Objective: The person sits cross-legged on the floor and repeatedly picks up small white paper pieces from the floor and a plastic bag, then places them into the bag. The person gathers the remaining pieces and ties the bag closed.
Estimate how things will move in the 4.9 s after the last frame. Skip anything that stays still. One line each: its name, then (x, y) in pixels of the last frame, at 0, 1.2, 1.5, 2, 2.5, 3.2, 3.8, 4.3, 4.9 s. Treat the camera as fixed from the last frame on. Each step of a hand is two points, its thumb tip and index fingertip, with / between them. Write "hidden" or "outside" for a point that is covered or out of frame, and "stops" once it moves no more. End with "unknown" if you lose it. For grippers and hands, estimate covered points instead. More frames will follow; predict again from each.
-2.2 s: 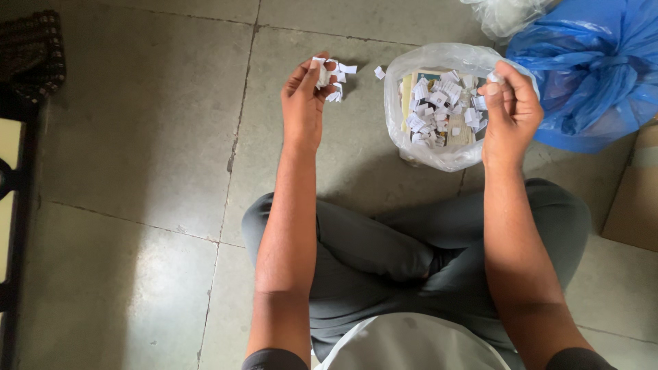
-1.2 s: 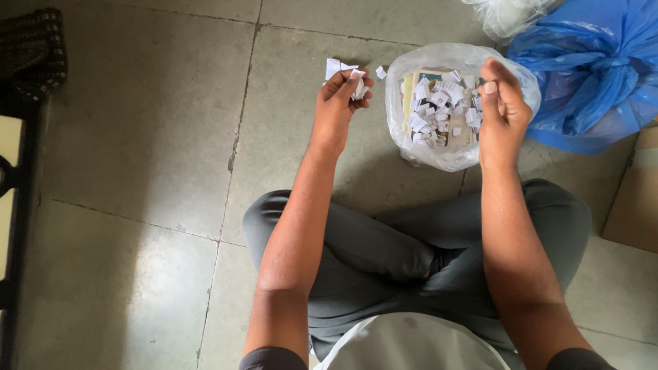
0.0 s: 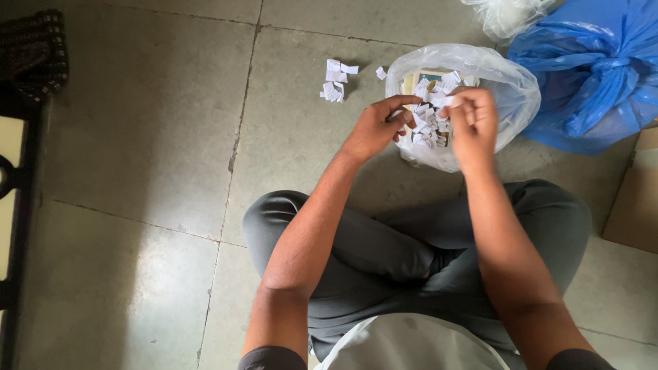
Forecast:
small handful of white paper scraps: (403, 119) (400, 117) (408, 128) (404, 124) (393, 112) (398, 113) (403, 122) (371, 104) (365, 101)
left hand: (409, 114)/(420, 101) (400, 114)/(415, 91) (409, 126)/(417, 89) (394, 125)/(413, 96) (389, 96)/(402, 95) (384, 86)/(405, 87) (389, 86)/(414, 92) (367, 76)/(387, 79) (354, 70)/(377, 76)
right hand: (452, 101)/(456, 98) (425, 114)/(427, 101) (417, 123)/(418, 115) (451, 103)/(457, 96) (476, 94)/(475, 85) (458, 103)/(462, 84) (428, 116)/(429, 111) (486, 90)/(495, 79) (465, 99)/(465, 88)

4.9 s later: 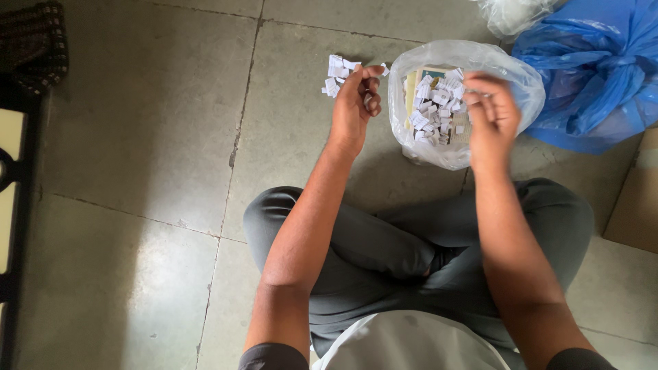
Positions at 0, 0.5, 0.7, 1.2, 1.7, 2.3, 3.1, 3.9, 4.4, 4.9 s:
small handful of white paper scraps: (368, 99) (407, 121) (442, 108) hidden hidden hidden hidden hidden hidden hidden
bunch of torn white paper pieces: (337, 75) (337, 75) (337, 75) (337, 75) (337, 75) (306, 85) (352, 139) (413, 143) (400, 143) (405, 130)
left hand: (357, 67)/(381, 74) (382, 70)/(424, 83) (308, 49)/(345, 47) (264, 51)/(297, 45) (255, 51)/(291, 39) (245, 50)/(281, 36) (332, 93)/(331, 74) (374, 106)/(379, 91) (377, 104)/(410, 107) (377, 106)/(419, 109)
right hand: (469, 98)/(469, 87) (415, 136)/(405, 112) (442, 121)/(441, 94) (426, 128)/(421, 105) (382, 91)/(405, 65) (338, 104)/(342, 92) (368, 120)/(372, 121) (408, 103)/(410, 99) (402, 116)/(399, 113) (448, 109)/(442, 82)

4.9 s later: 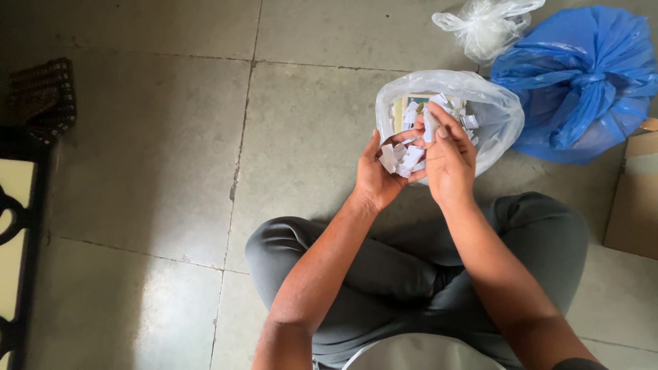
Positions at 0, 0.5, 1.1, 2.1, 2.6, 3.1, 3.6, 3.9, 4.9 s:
bunch of torn white paper pieces: (401, 158) (387, 150) (380, 145) (377, 144) (377, 144) (384, 147) (388, 152) (387, 152) (392, 148)
folded white paper slip: (430, 125) (460, 115) (494, 108) (473, 117) hidden hidden hidden hidden hidden
left hand: (374, 131)/(414, 133) (354, 127)/(391, 127) (349, 122)/(385, 122) (344, 121)/(380, 119) (344, 121)/(382, 119) (353, 122)/(393, 119) (368, 123)/(401, 125) (373, 123)/(401, 128) (415, 143)/(413, 143)
right hand: (441, 133)/(434, 108) (463, 122)/(473, 103) (498, 113)/(506, 104) (481, 115)/(474, 107) (458, 126)/(458, 111) (401, 154)/(404, 129) (415, 143)/(413, 137) (422, 139)/(421, 131) (419, 141)/(426, 128)

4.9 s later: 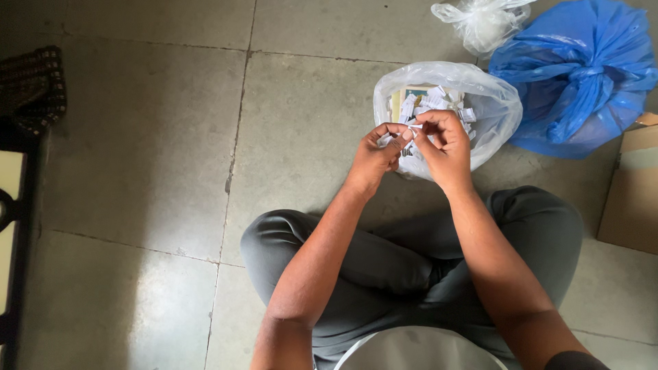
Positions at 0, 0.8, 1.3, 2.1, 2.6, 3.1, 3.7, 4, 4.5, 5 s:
left hand: (410, 135)/(408, 135) (406, 133)/(402, 136) (407, 137)/(403, 132) (401, 133)/(397, 126) (403, 134)/(400, 128) (407, 137)/(403, 130) (402, 131)/(401, 128) (369, 114)/(388, 121) (392, 124)/(400, 117) (389, 120)/(395, 129)
right hand: (414, 133)/(421, 119) (412, 134)/(407, 124) (414, 134)/(412, 123) (413, 136)/(404, 125) (412, 131)/(409, 126) (414, 131)/(416, 130) (421, 130)/(423, 128) (457, 112)/(456, 104) (413, 135)/(410, 122) (409, 140)/(412, 134)

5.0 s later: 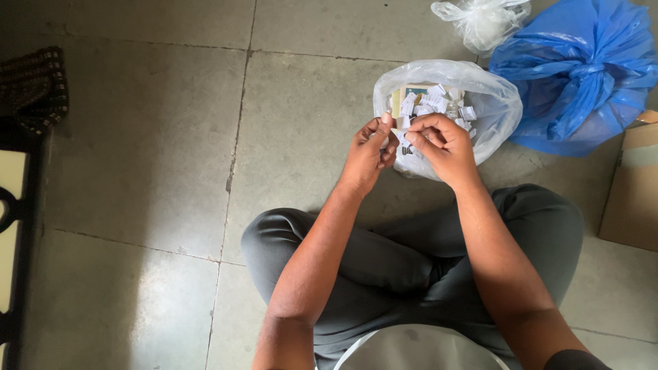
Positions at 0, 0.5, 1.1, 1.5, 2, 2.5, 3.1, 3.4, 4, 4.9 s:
left hand: (390, 118)/(395, 128) (405, 130)/(403, 127) (404, 130)/(404, 131) (398, 129)/(400, 134) (405, 130)/(404, 131) (405, 132)/(404, 130) (366, 118)/(389, 113) (368, 119)/(393, 111) (402, 130)/(405, 132) (410, 133)/(408, 131)
right hand: (410, 138)/(413, 132) (418, 129)/(424, 122) (418, 130)/(420, 125) (414, 141)/(415, 138) (413, 134)/(414, 130) (417, 134)/(419, 135) (440, 118)/(444, 106) (405, 139)/(405, 131) (415, 131)/(418, 125) (418, 126)/(423, 123)

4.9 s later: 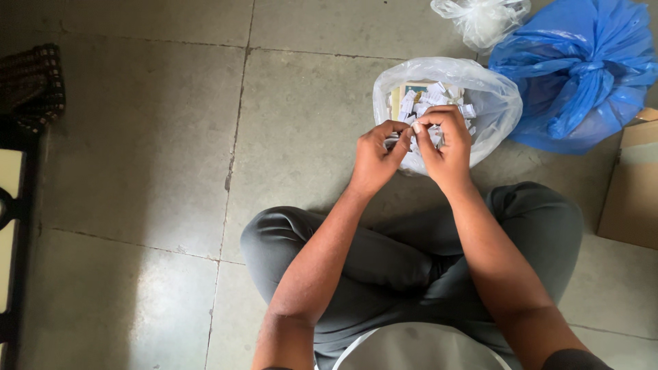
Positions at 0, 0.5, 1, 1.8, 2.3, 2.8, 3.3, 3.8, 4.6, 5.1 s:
bunch of torn white paper pieces: (391, 142) (375, 136) (385, 139) (372, 141) (377, 141) (384, 154) (385, 139) (370, 129) (368, 141) (369, 140)
left hand: (410, 133)/(408, 130) (394, 124)/(396, 127) (402, 133)/(402, 133) (368, 118)/(390, 107) (371, 120)/(397, 105) (389, 125)/(407, 127) (419, 136)/(418, 127) (393, 120)/(391, 121) (352, 107)/(379, 117) (337, 108)/(382, 99)
right hand: (418, 125)/(423, 123) (407, 139)/(400, 126) (415, 134)/(410, 126) (469, 107)/(473, 99) (405, 133)/(404, 118) (419, 130)/(423, 125) (422, 134)/(432, 123) (430, 130)/(428, 118) (465, 116)/(462, 108) (394, 159)/(400, 135)

